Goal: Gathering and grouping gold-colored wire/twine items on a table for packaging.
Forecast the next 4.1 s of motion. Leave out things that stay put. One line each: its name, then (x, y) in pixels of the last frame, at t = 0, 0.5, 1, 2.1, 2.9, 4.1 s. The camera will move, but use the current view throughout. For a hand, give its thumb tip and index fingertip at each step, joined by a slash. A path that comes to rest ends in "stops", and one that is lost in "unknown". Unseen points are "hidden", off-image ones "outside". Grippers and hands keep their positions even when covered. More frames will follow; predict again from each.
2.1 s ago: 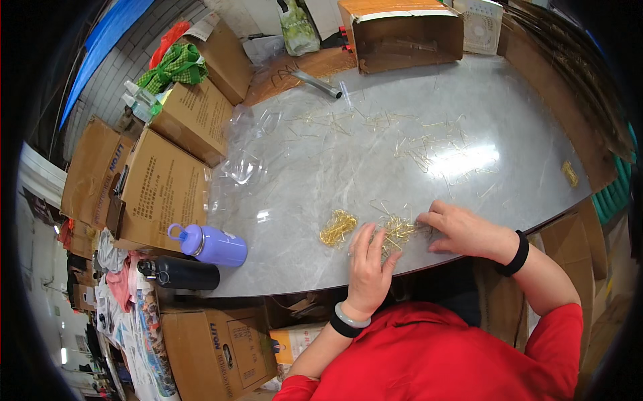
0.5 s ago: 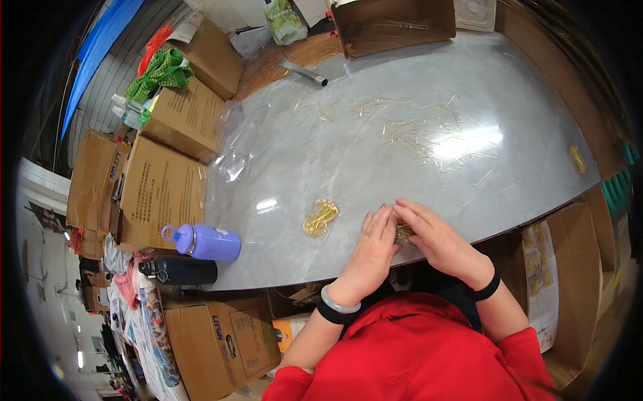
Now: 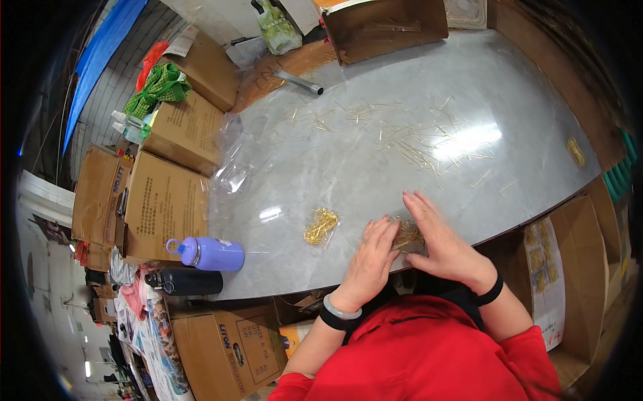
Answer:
bundle of gold wires: (406, 235) (406, 233) (398, 236) (390, 238) (398, 236) (411, 224)
left hand: (395, 253)/(395, 221) (393, 251)/(395, 221) (390, 249)/(387, 214) (392, 258)/(382, 224) (394, 247)/(388, 221) (367, 290)/(387, 278)
right hand: (410, 251)/(404, 199) (418, 251)/(414, 216) (409, 252)/(395, 218) (413, 246)/(400, 225) (414, 241)/(400, 224) (428, 225)/(417, 211)

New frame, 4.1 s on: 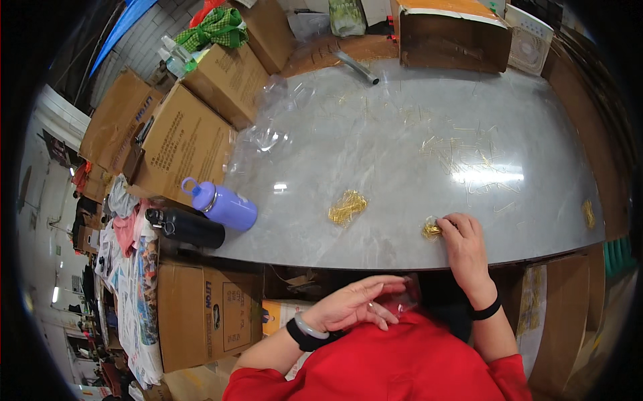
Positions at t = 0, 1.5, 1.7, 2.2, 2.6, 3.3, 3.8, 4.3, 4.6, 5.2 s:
bundle of gold wires: (432, 230) (412, 241) (410, 238) (408, 246) (410, 241) (408, 240) (391, 235) (391, 232) (391, 231) (351, 214)
small clear plastic tray: (404, 294) (412, 242) (410, 241) (409, 246) (412, 241) (409, 240) (393, 234) (391, 230) (392, 231) (351, 214)
bundle of gold wires: (467, 158) (467, 158) (467, 158) (467, 158) (467, 158) (467, 158) (467, 158) (459, 157) (428, 165) (439, 210)
left hand: (377, 281)/(395, 275) (404, 255)/(400, 229) (404, 256)/(403, 230) (402, 259)/(403, 237) (403, 257)/(402, 232) (403, 256)/(403, 231) (382, 251)/(377, 221) (385, 248)/(378, 220) (392, 255)/(377, 220) (350, 238)/(341, 208)
right hand: (447, 236)/(442, 219) (432, 239)/(427, 216) (424, 237)/(422, 210) (460, 308)/(536, 230) (448, 272)/(441, 248) (430, 270)/(421, 245) (511, 221)/(536, 193) (481, 151)/(495, 129) (438, 195)/(431, 162) (476, 227)/(494, 188)

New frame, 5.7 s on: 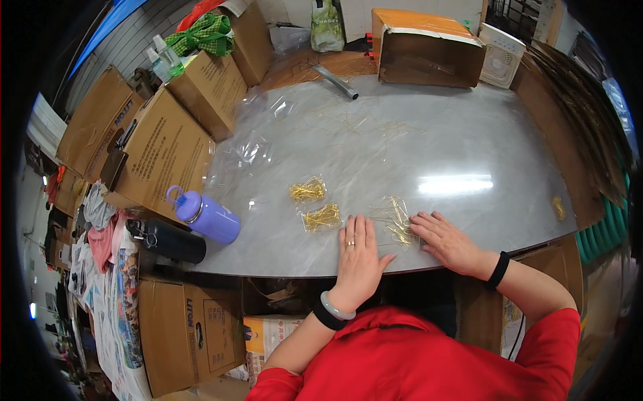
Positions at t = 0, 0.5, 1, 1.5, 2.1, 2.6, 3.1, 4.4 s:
bundle of gold wires: (396, 222) (393, 230) (405, 234) (412, 238) (409, 235) (406, 235) (408, 235) (393, 242)
right hand: (423, 251)/(413, 224) (404, 248)/(401, 201) (434, 257)/(443, 217) (423, 249)/(420, 223) (417, 246)/(413, 207) (411, 248)/(419, 208) (416, 234)/(415, 220) (399, 256)/(397, 233)

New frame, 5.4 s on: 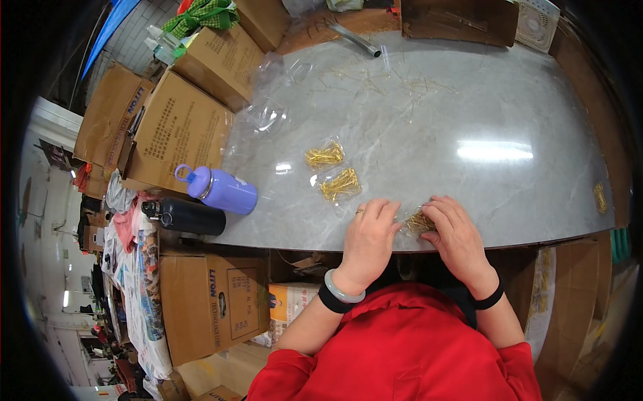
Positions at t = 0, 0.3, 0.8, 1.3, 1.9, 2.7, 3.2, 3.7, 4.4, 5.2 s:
bundle of gold wires: (418, 223) (414, 224) (416, 226) (427, 216) (438, 220) (417, 217) (423, 221) (428, 220) (430, 219) (427, 224)
left hand: (396, 221)/(396, 207) (389, 230)/(389, 220) (398, 232)/(397, 212) (416, 236)/(419, 198) (422, 228)/(433, 202) (393, 243)/(383, 220) (416, 232)/(416, 218) (421, 236)/(416, 211) (419, 233)/(420, 205) (413, 236)/(410, 221)
right hand: (427, 235)/(426, 210) (430, 235)/(424, 209) (429, 238)/(422, 212) (439, 225)/(434, 207) (443, 230)/(446, 192) (434, 233)/(427, 209) (437, 233)/(431, 210) (443, 239)/(439, 211) (439, 236)/(436, 201) (445, 234)/(439, 214)

